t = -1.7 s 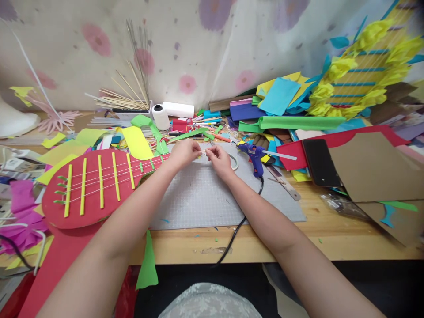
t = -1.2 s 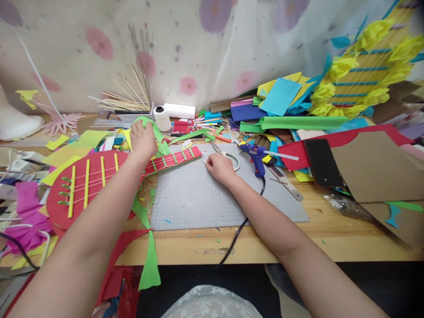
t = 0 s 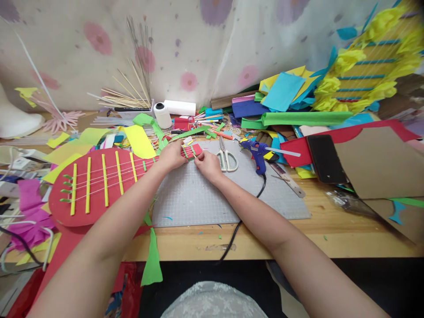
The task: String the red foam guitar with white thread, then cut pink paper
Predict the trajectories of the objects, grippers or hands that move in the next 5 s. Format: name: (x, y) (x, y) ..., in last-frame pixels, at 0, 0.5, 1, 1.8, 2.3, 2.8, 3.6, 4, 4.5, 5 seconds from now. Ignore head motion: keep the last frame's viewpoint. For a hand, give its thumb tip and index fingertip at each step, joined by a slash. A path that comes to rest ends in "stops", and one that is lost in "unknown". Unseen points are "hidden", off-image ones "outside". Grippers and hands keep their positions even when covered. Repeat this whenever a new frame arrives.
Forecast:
left hand: (187, 159)/(184, 144) (188, 159)/(184, 144) (187, 159)/(185, 143) (187, 159)/(184, 144) (196, 153)/(190, 144) (194, 154)/(191, 147) stops
right hand: (196, 159)/(196, 161) (196, 158)/(196, 161) (202, 158)/(201, 160) (198, 157)/(198, 158) (198, 157)/(199, 158) (199, 157)/(199, 158) (212, 140)/(209, 138) (222, 150)/(229, 160) (248, 159)/(256, 156) (244, 149)/(245, 153)

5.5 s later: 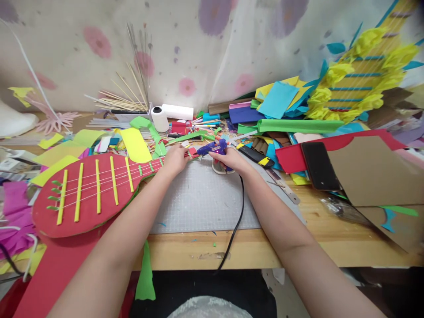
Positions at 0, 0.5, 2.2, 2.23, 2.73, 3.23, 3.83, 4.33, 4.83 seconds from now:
blue hot glue gun: (215, 148) (216, 148) (213, 149) (213, 149) (212, 148) (216, 147) (222, 144) (240, 145) (240, 147)
right hand: (208, 153)/(214, 160) (209, 154)/(217, 159) (206, 152)/(215, 161) (206, 152)/(215, 161) (206, 153)/(214, 159) (209, 152)/(214, 159) (215, 149)/(219, 155) (233, 149)/(237, 153) (233, 152)/(239, 150)

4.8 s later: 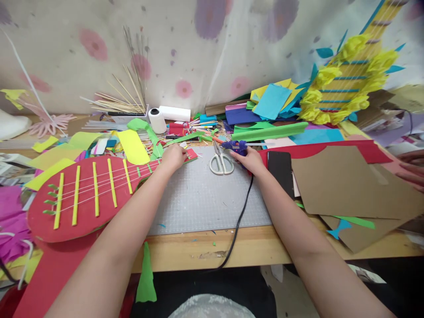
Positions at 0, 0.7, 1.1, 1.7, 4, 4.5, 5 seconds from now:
red foam guitar: (103, 189) (103, 188) (106, 179) stops
left hand: (187, 155)/(185, 158) (186, 166)/(186, 147) (190, 171)/(192, 149) (190, 171)/(191, 155) (191, 163)/(192, 157) stops
right hand: (230, 153)/(235, 150) (197, 161)/(196, 155) (193, 169)/(193, 156) (193, 166)/(194, 158) (193, 165)/(194, 156) (195, 163)/(194, 151) (193, 166)/(193, 157)

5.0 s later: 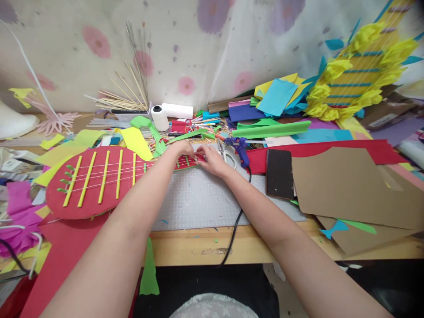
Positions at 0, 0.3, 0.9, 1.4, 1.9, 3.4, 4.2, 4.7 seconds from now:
left hand: (195, 160)/(193, 153) (196, 158)/(194, 149) (196, 161)/(195, 151) (196, 161)/(195, 154) (197, 161)/(194, 149) (196, 171)/(190, 148) (182, 169)/(178, 156) (169, 143)/(166, 145)
right hand: (196, 163)/(196, 154) (196, 163)/(196, 154) (196, 163)/(195, 154) (197, 163)/(196, 155) (196, 163)/(194, 154) (240, 157)/(247, 151) (236, 159)/(238, 153) (214, 159)/(217, 161)

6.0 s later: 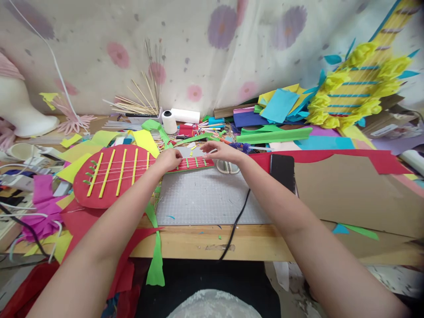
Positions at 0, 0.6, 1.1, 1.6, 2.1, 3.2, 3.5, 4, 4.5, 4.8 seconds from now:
red foam guitar: (126, 171) (127, 172) (127, 172) (127, 172) (127, 171) (125, 168) (127, 148) (165, 133) (185, 129) (187, 129)
left hand: (180, 159)/(182, 161) (182, 158)/(184, 160) (182, 158)/(183, 160) (188, 158)/(189, 160) (187, 170)/(188, 164) (173, 172)/(171, 161) (177, 146)/(170, 138) (185, 99)/(171, 91) (169, 97)/(165, 103) (164, 153)/(164, 147)
right hand: (204, 159)/(200, 153) (194, 159)/(191, 160) (202, 157)/(199, 157) (202, 159)/(199, 160) (200, 172)/(195, 158) (196, 169)/(192, 150) (188, 156)/(190, 145) (189, 143)/(183, 146) (217, 133)/(209, 132) (221, 124)/(215, 125)

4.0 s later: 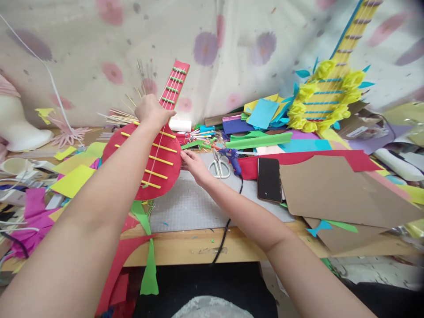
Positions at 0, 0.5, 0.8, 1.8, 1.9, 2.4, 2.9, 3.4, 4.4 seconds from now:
red foam guitar: (158, 143) (177, 139) (178, 139) (174, 141) (174, 138) (174, 131) (170, 130) (176, 120) (179, 119)
left hand: (176, 112)/(163, 105) (161, 111)/(158, 116) (157, 162)/(157, 156) unknown
right hand: (181, 152)/(175, 154) (206, 141)/(200, 141) (210, 133)/(204, 134) (196, 125)/(196, 119) (194, 122)/(194, 117) (200, 139)/(203, 135) (199, 140)/(199, 137) (203, 164)/(201, 160) (203, 169)/(198, 167)

